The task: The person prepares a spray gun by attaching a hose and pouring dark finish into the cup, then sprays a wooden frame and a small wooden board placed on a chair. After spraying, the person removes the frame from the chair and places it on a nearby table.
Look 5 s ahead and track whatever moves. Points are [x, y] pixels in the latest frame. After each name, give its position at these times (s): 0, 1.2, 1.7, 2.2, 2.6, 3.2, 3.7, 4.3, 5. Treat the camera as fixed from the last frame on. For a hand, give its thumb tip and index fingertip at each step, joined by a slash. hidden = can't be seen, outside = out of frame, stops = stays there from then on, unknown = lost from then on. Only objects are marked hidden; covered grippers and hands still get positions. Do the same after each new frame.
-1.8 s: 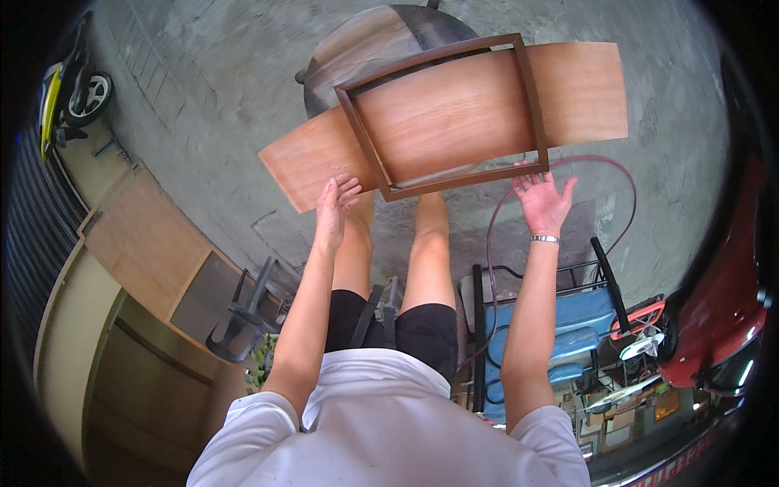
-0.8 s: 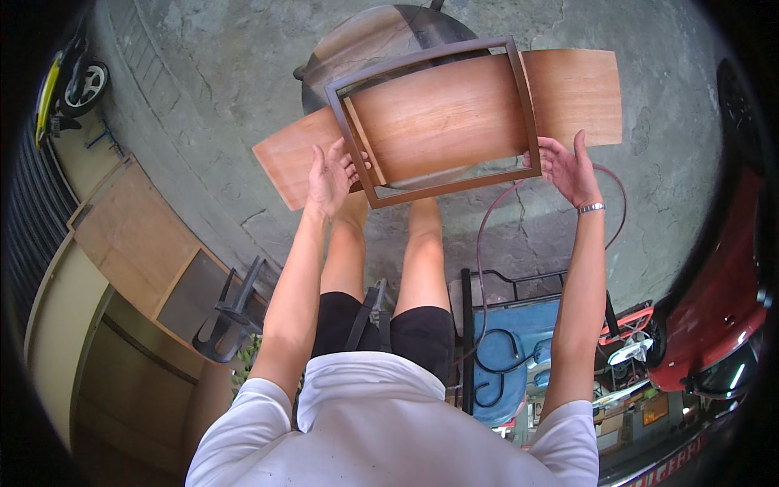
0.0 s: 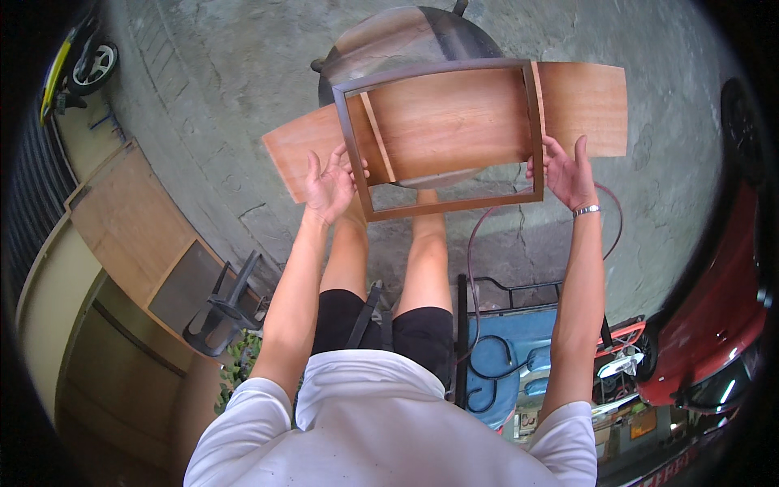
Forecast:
dark brown wooden frame: [443, 136] [454, 370] [491, 408] [518, 461] [578, 465] [706, 420] [727, 382] [705, 393] [642, 426]
left hand: [306, 150]/[349, 143] [375, 294]/[433, 292] [573, 400]/[543, 375] [600, 466]/[573, 421] [681, 404]/[640, 377] unknown
right hand: [586, 134]/[534, 137] [466, 424]/[455, 394] [463, 433]/[469, 411] [484, 472]/[497, 450] outside/[551, 465] [644, 467]/[660, 433] [672, 402]/[684, 383] [657, 405]/[668, 392] [609, 409]/[622, 400]

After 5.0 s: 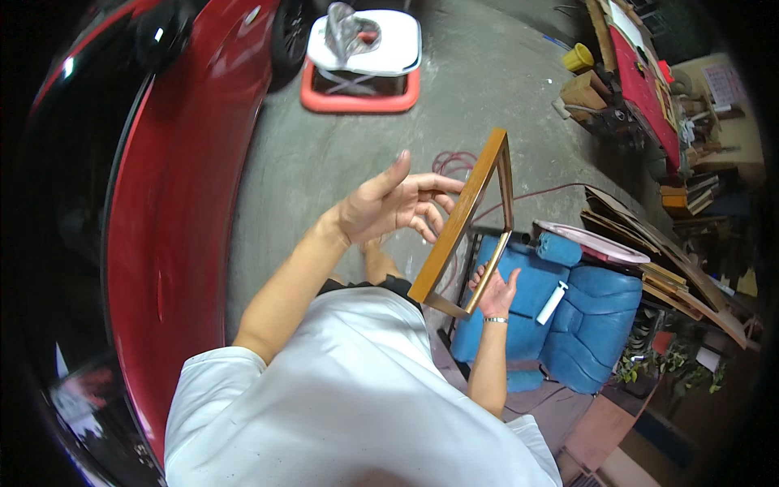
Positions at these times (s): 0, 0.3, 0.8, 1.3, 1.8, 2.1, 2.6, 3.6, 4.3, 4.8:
dark brown wooden frame: [472, 229] [553, 93] [574, 9] outside outside outside outside outside hidden hidden
left hand: [396, 148]/[460, 191] [483, 32]/[523, 88] outside/[524, 21] outside outside outside outside outside [565, 1]/outside [604, 16]/[600, 14]
right hand: [523, 269]/[489, 265] [562, 208]/[532, 199] [613, 134]/[593, 123] [593, 38]/[576, 34] outside outside outside [542, 22]/[545, 29] [641, 63]/[641, 66] [659, 114]/[660, 117]

